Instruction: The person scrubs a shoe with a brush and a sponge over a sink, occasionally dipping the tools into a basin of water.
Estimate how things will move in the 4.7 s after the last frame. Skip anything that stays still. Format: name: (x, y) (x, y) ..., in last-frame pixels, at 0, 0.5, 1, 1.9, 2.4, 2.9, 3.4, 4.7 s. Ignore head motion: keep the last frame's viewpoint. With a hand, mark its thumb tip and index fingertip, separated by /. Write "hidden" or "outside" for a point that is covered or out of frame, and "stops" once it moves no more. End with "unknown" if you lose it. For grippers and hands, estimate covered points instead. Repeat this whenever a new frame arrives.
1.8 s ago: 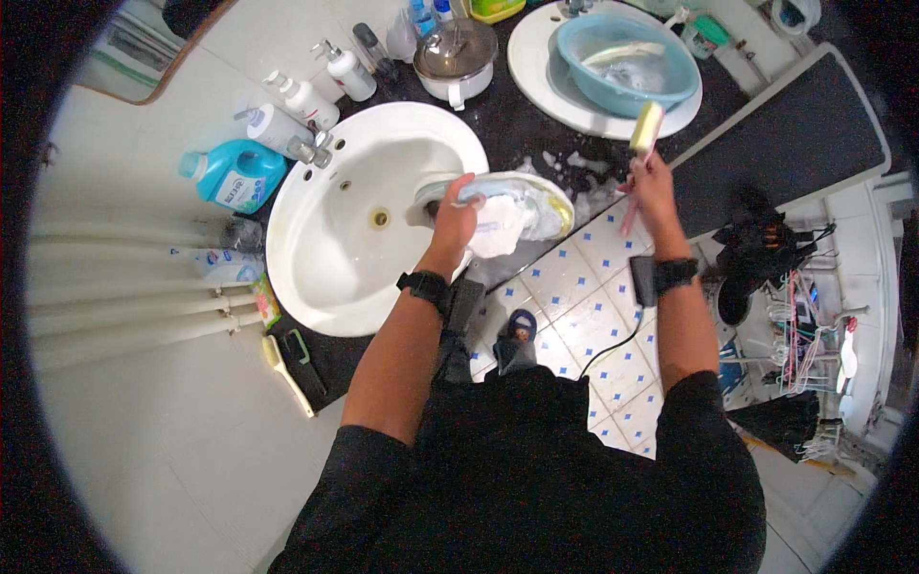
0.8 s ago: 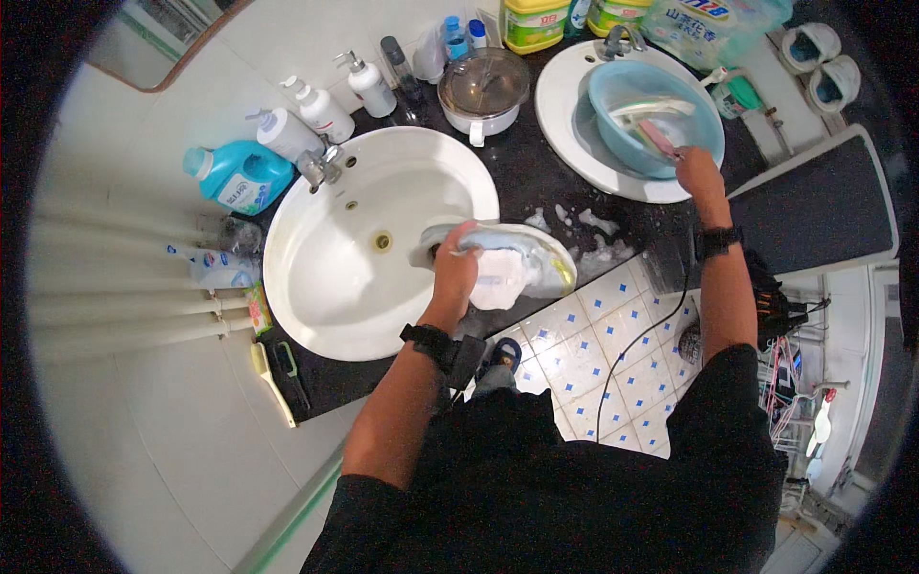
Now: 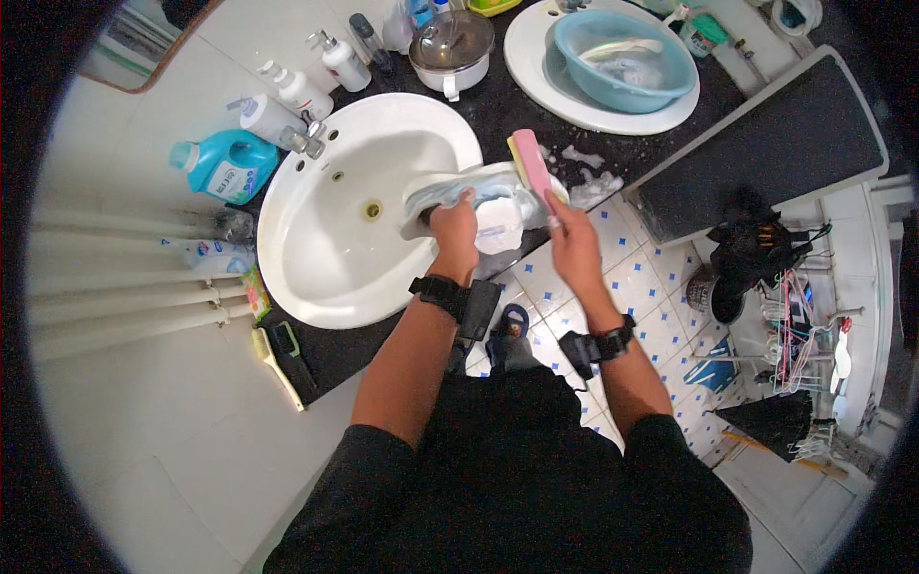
pink scrub brush with yellow bristles: (534, 171) (508, 190) (505, 195) (519, 185) (514, 165) (494, 190) (506, 184) (552, 172)
left hand: (466, 188)/(465, 197) (470, 213)/(457, 229) (478, 212)/(464, 233) (484, 213)/(471, 224) (488, 211)/(494, 226) (476, 212)/(484, 228) (481, 220)/(469, 239) (486, 210)/(488, 220)
right hand: (559, 221)/(553, 189) (532, 256)/(525, 218) (527, 262)/(521, 224) (538, 241)/(532, 208) (541, 222)/(531, 187) (537, 237)/(526, 204) (531, 245)/(523, 212) (556, 225)/(558, 194)

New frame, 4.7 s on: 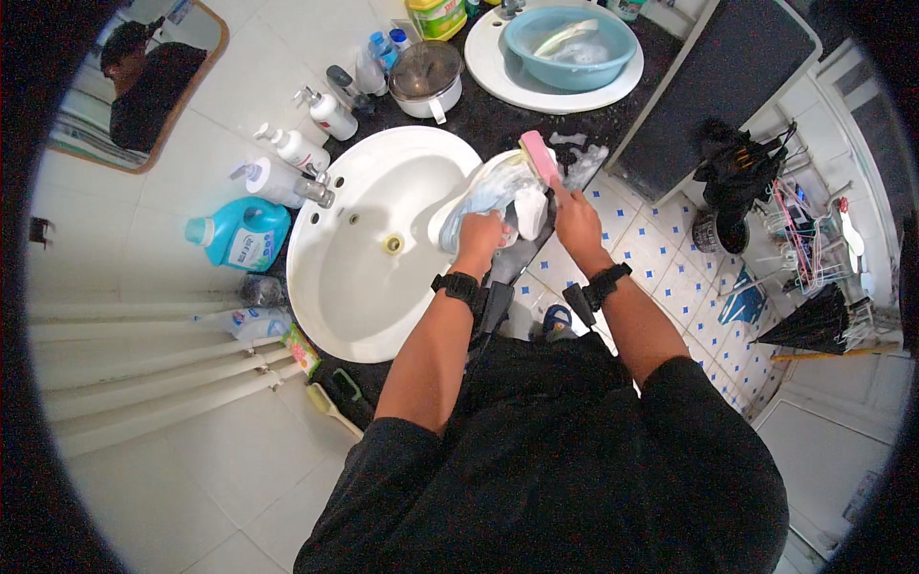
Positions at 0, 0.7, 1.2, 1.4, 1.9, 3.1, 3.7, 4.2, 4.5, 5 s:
white and light blue sneaker: (495, 192) (498, 190) (495, 188) (492, 187) (494, 191) (504, 192) (499, 203) (502, 207) (509, 203) (506, 214)
pink scrub brush with yellow bristles: (543, 161) (588, 157) (556, 157) (518, 169) (543, 158) (490, 200) (532, 169) (499, 201) (494, 212) (561, 177)
left hand: (497, 212)/(501, 222) (495, 211)/(499, 218) (493, 208)/(498, 214) (491, 206)/(497, 213) (495, 211)/(499, 218) (498, 216)/(500, 225) (504, 225)/(505, 231) (505, 231)/(506, 241) (505, 234)/(507, 243) (508, 239)/(508, 253)
right hand: (561, 206)/(554, 178) (593, 195)/(592, 181) (560, 206)/(553, 181) (544, 211)/(536, 186) (565, 199)/(556, 173) (536, 230)/(518, 204) (551, 212)/(539, 189) (542, 231)/(524, 212) (545, 239)/(526, 217) (581, 224)/(576, 193)

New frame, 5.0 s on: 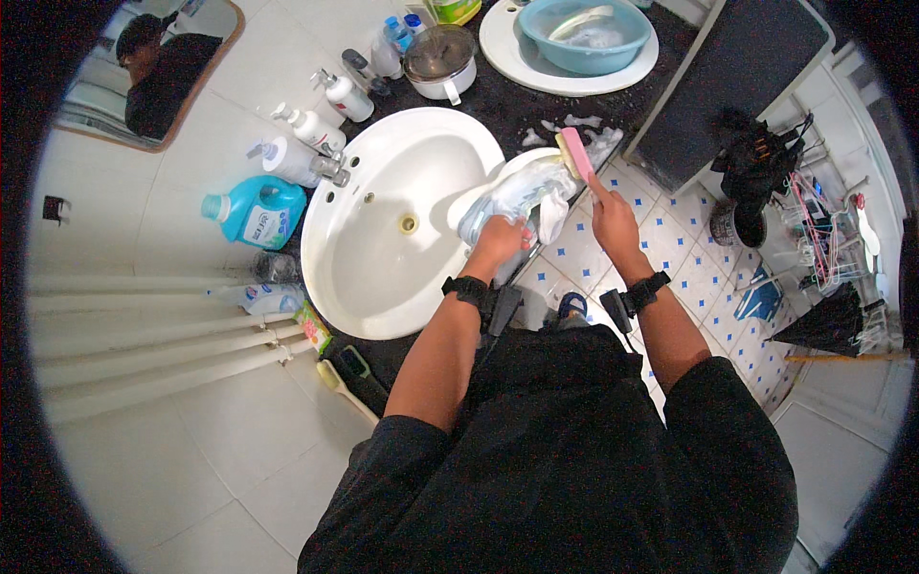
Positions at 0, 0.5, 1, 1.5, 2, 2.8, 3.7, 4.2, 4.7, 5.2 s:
white and light blue sneaker: (521, 194) (519, 192) (517, 189) (521, 195) (522, 196) (525, 193) (521, 203) (521, 202) (528, 212) (526, 213)
pink scrub brush with yellow bristles: (577, 158) (574, 156) (555, 158) (514, 190) (495, 197) (476, 195) (505, 179) (540, 160) (537, 183) (519, 191)
left hand: (524, 218)/(524, 233) (518, 218)/(520, 237) (518, 216)/(520, 237) (522, 221)/(520, 240) (522, 228)/(517, 246) (533, 233)/(527, 235) (530, 234)/(519, 238) (523, 243)/(516, 238) (531, 238)/(522, 250) (530, 238)/(520, 247)
right hand: (597, 206)/(592, 174) (593, 206)/(584, 174) (580, 208)/(568, 179) (554, 229)/(537, 198) (547, 229)/(527, 202) (528, 220)/(508, 201) (544, 197)/(519, 183) (568, 181)/(545, 167) (578, 196)/(552, 185) (579, 196)/(551, 185)

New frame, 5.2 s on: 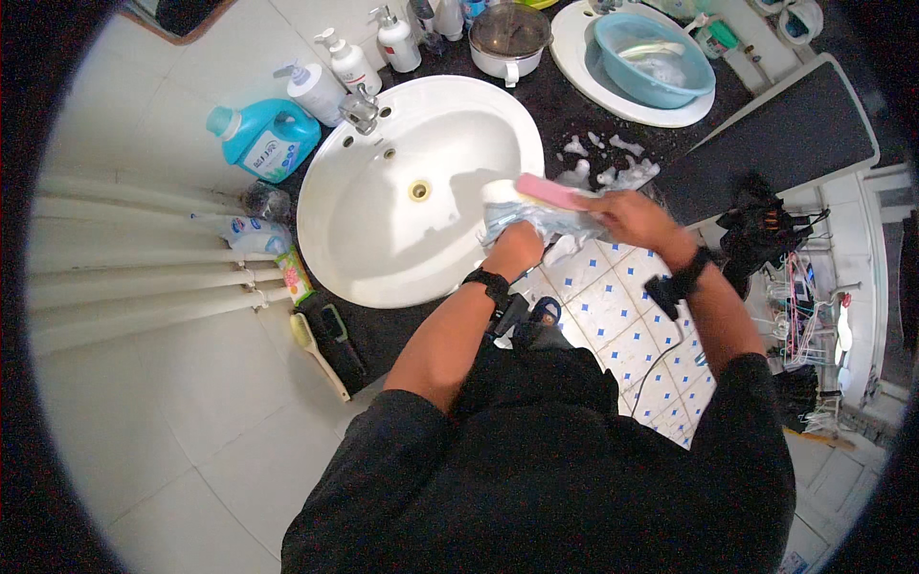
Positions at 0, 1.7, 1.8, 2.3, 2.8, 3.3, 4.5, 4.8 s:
pink scrub brush with yellow bristles: (553, 194) (536, 199) (533, 201) (540, 187) (527, 188) (537, 201) (590, 195) (588, 187)
left hand: (543, 239)/(529, 245) (539, 247)/(529, 243) (537, 247)/(527, 245) (534, 248)/(531, 240) (534, 245)/(530, 241) (546, 244)/(533, 243) (549, 245)/(533, 252) (504, 200)/(523, 203)
right hand: (610, 217)/(586, 198) (593, 222)/(563, 204) (589, 221)/(558, 204) (595, 208)/(562, 192) (582, 210)/(552, 193) (592, 218)/(560, 201) (628, 233)/(609, 205) (615, 226)/(607, 198)

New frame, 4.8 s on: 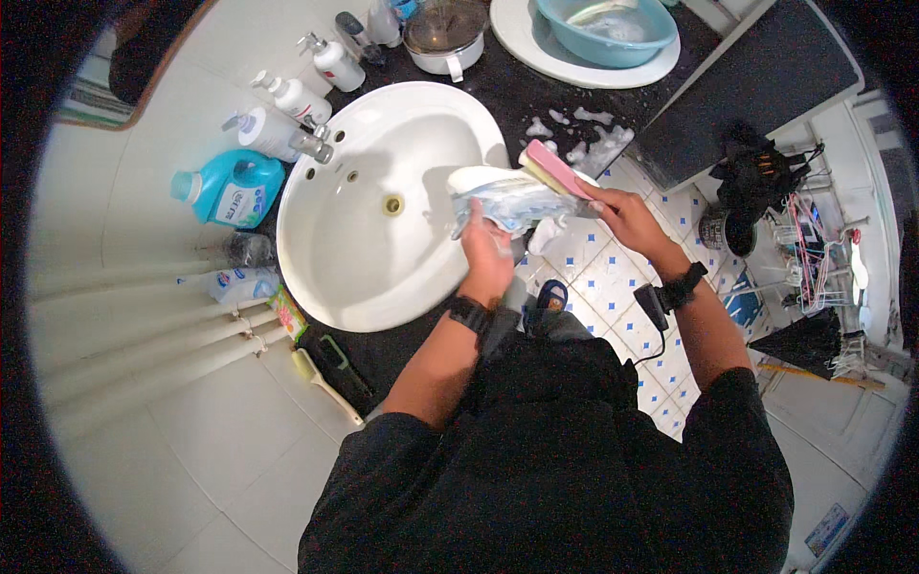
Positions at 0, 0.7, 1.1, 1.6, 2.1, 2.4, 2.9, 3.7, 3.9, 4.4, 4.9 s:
white and light blue sneaker: (520, 199) (453, 155) (462, 176) (496, 173) (469, 165) (463, 163) (462, 163) (454, 174) (451, 179) (456, 188) (472, 178)
pink scrub brush with yellow bristles: (557, 171) (570, 156) (549, 167) (574, 156) (552, 190) (545, 194) (549, 172) (532, 178) (529, 155) (536, 171) (557, 175)
left hand: (474, 202)/(494, 200) (515, 161)/(491, 150) (512, 154)/(492, 156) (535, 138)/(523, 143) (547, 152)/(531, 154) (554, 163)/(521, 157) (530, 173)/(506, 170) (509, 157)/(503, 176) (503, 154)/(503, 170) (523, 159)/(519, 162) (549, 154)/(541, 160)
right hand: (593, 206)/(579, 179) (582, 200)/(579, 176) (570, 212)/(566, 187) (564, 206)/(575, 174) (549, 237)/(559, 207) (536, 242)/(548, 212) (545, 222)/(552, 193) (537, 227)/(540, 198) (534, 200)/(535, 173) (550, 214)/(546, 187) (565, 216)/(565, 189)

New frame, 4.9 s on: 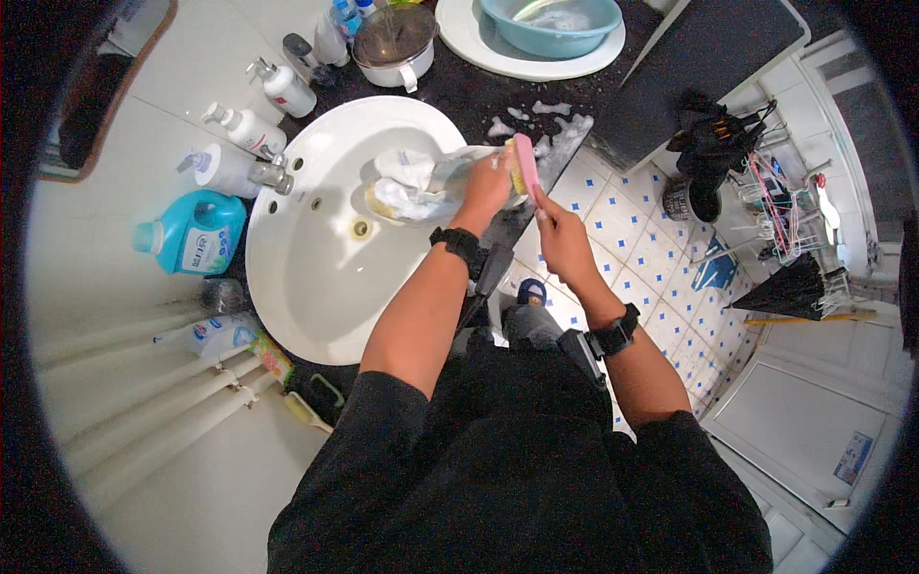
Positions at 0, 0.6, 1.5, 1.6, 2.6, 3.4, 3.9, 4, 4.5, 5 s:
pink scrub brush with yellow bristles: (526, 169) (534, 158) (526, 175) (519, 151) (533, 188) (533, 183) (526, 157) (523, 158) (534, 181) (531, 172)
right hand: (540, 210)/(535, 182) (551, 193)/(542, 176) (546, 204)/(536, 182) (541, 187)/(532, 165) (553, 221)/(543, 196) (554, 221)/(544, 198) (546, 191)/(539, 169) (545, 191)/(537, 173) (556, 213)/(546, 191) (549, 210)/(541, 186)

